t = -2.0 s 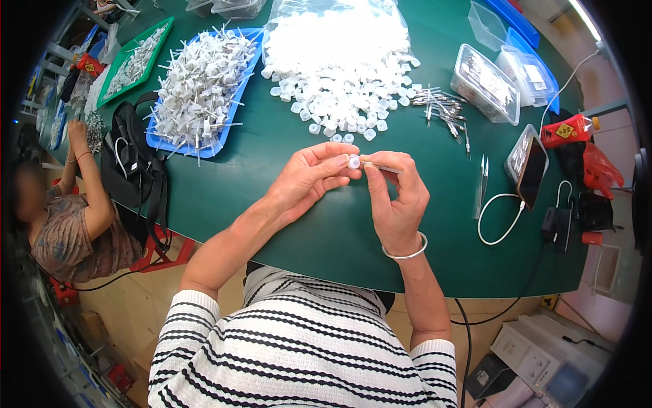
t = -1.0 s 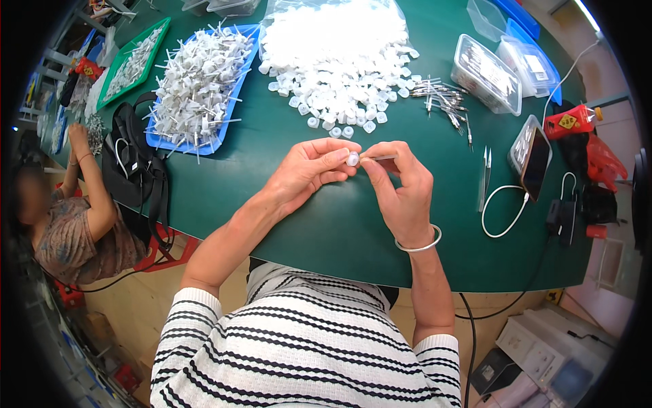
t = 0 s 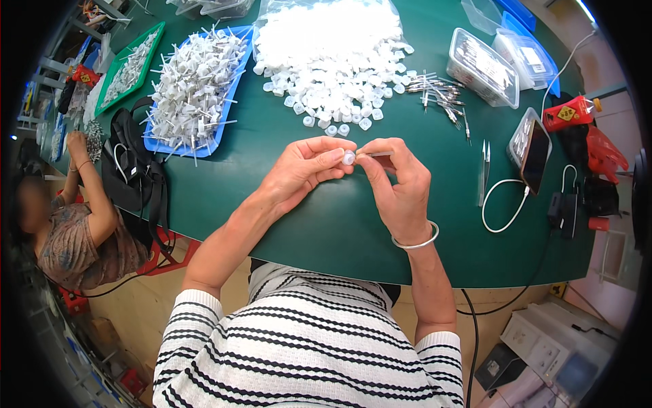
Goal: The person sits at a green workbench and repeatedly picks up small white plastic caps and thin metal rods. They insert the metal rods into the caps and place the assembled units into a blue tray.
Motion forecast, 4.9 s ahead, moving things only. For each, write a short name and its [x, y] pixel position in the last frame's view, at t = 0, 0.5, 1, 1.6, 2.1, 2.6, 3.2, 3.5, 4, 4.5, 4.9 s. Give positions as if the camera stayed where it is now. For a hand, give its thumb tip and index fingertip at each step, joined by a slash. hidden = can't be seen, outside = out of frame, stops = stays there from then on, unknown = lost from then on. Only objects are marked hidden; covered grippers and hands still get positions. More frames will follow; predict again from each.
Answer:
white plastic cap: [348, 157] [347, 158] [347, 151] [349, 155] [351, 162] [355, 166] [359, 172] [353, 181] [356, 178] [353, 182] [357, 187]
thin metal rod: [375, 154] [373, 156] [375, 160] [358, 159] [360, 164] hidden hidden hidden hidden hidden hidden
left hand: [339, 151]/[350, 147] [339, 151]/[350, 147] [340, 152]/[347, 139] [343, 164]/[346, 146] [345, 172]/[349, 154] [351, 177]/[351, 160] [344, 181]/[354, 165] [344, 177]/[343, 168] [344, 181]/[347, 168] [346, 176]/[342, 166] [358, 178]/[344, 178]
right hand: [364, 157]/[371, 152] [363, 158]/[370, 153] [360, 160]/[363, 154] [359, 164]/[364, 160] [357, 165]/[353, 167] [360, 169]/[351, 167] [364, 175]/[351, 178] [360, 180]/[348, 185] [367, 178]/[352, 187] [366, 179]/[352, 189] [362, 182]/[349, 192]

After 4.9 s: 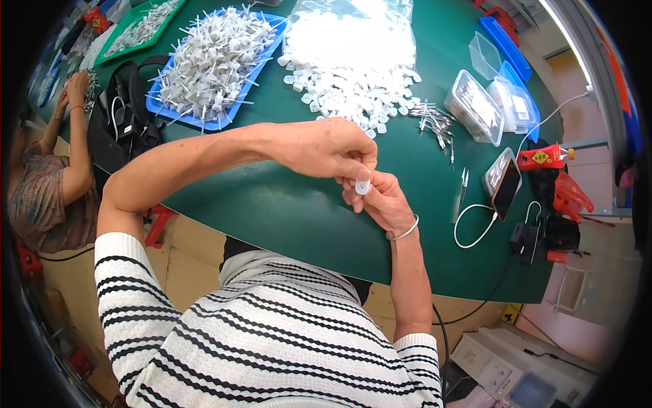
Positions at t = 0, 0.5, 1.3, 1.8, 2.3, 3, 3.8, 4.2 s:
white plastic cap: [363, 187] [330, 205] hidden hidden hidden hidden hidden hidden
thin metal rod: hidden hidden hidden [424, 164] [405, 145] [397, 162] [379, 173] [378, 167]
left hand: [370, 177]/[355, 176] [329, 194]/[326, 196] [223, 6]/[220, 5] [366, 139]/[367, 135] [366, 165]/[365, 163] [363, 165]/[367, 167] [364, 159]/[365, 163] [361, 160]/[363, 161]
right hand: [366, 184]/[350, 191] [338, 202]/[329, 204] [421, 125]/[430, 128] [425, 176]/[428, 181] [408, 159]/[402, 148] [388, 168]/[395, 157] [372, 172]/[382, 171] [369, 174]/[379, 174]

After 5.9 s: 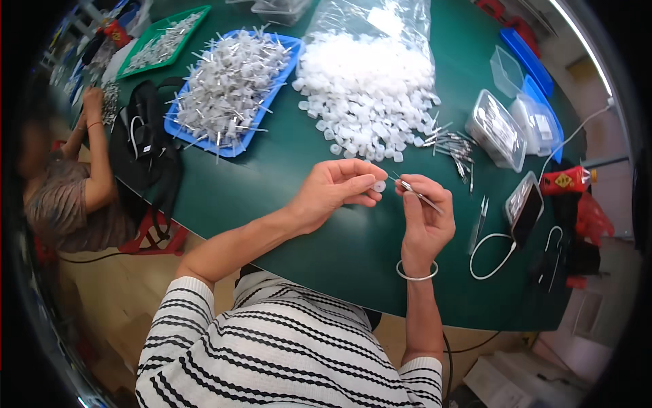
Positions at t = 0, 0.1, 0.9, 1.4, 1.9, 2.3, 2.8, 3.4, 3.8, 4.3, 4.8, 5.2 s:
thin metal rod: [417, 194] [410, 197] [404, 199] [408, 198] [404, 199] [401, 197] [401, 198] stops
right hand: [408, 194]/[415, 184] [401, 196]/[407, 187] [395, 199]/[398, 192] [399, 198]/[402, 189] [393, 197]/[398, 190] [390, 196]/[394, 190] [390, 196]/[394, 191] [388, 197]/[392, 192] stops

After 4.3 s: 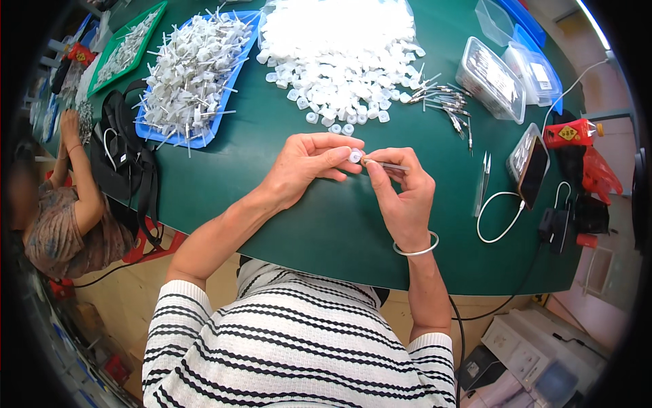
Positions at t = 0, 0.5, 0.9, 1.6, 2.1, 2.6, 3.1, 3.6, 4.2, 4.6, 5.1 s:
thin metal rod: [386, 165] [385, 166] [386, 166] [385, 168] [383, 168] [382, 167] [382, 168] [382, 167] [375, 173] [382, 166] [377, 171]

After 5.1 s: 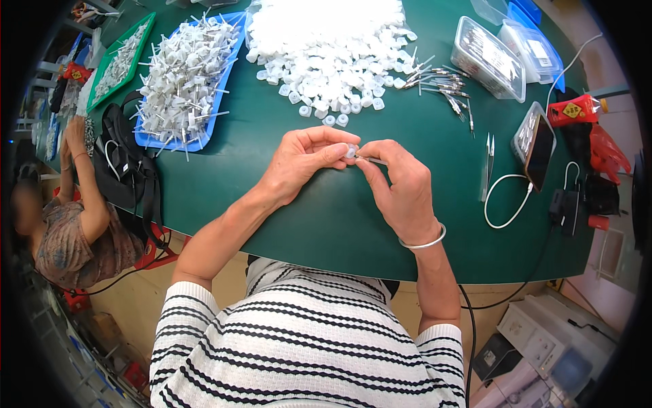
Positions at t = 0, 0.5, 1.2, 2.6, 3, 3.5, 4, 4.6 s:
white plastic cap: [350, 152] [351, 150] [351, 146] [359, 157] [362, 158] [351, 180] [270, 199] hidden
thin metal rod: [373, 159] [378, 151] [360, 154] [367, 163] [347, 169] [318, 180] [286, 192] hidden
left hand: [345, 146]/[354, 143] [345, 146]/[354, 141] [345, 151]/[351, 133] [351, 165]/[354, 150] [351, 166]/[355, 152] [346, 177]/[343, 172] [261, 191]/[259, 190] [134, 88]/[132, 86]
right hand: [363, 161]/[369, 153] [363, 154]/[363, 152] [367, 160]/[372, 158] [363, 163]/[367, 160] [365, 161]/[355, 163] [355, 178]/[349, 185] [429, 141]/[424, 135] [482, 126]/[487, 127]

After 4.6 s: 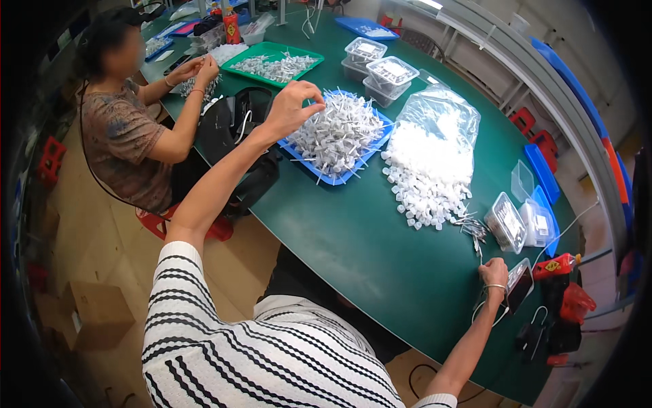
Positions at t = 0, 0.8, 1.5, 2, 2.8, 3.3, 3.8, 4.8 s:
white plastic cap: hidden hidden [419, 227] [417, 243] [417, 239] stops
thin metal rod: hidden hidden [454, 244] [442, 242] [440, 244] [441, 241] [438, 243] [436, 244]
left hand: [321, 106]/[320, 103] [480, 298]/[473, 296] [413, 230]/[421, 224] [414, 243]/[417, 239] [416, 238]/[419, 235] [415, 230]/[418, 229] stops
right hand: [486, 266]/[489, 268] [459, 246]/[461, 244] [454, 244]/[451, 241] [445, 246]/[441, 238] [438, 247]/[440, 239] [437, 242]/[439, 235] [431, 243]/[434, 237] [428, 243]/[431, 239]

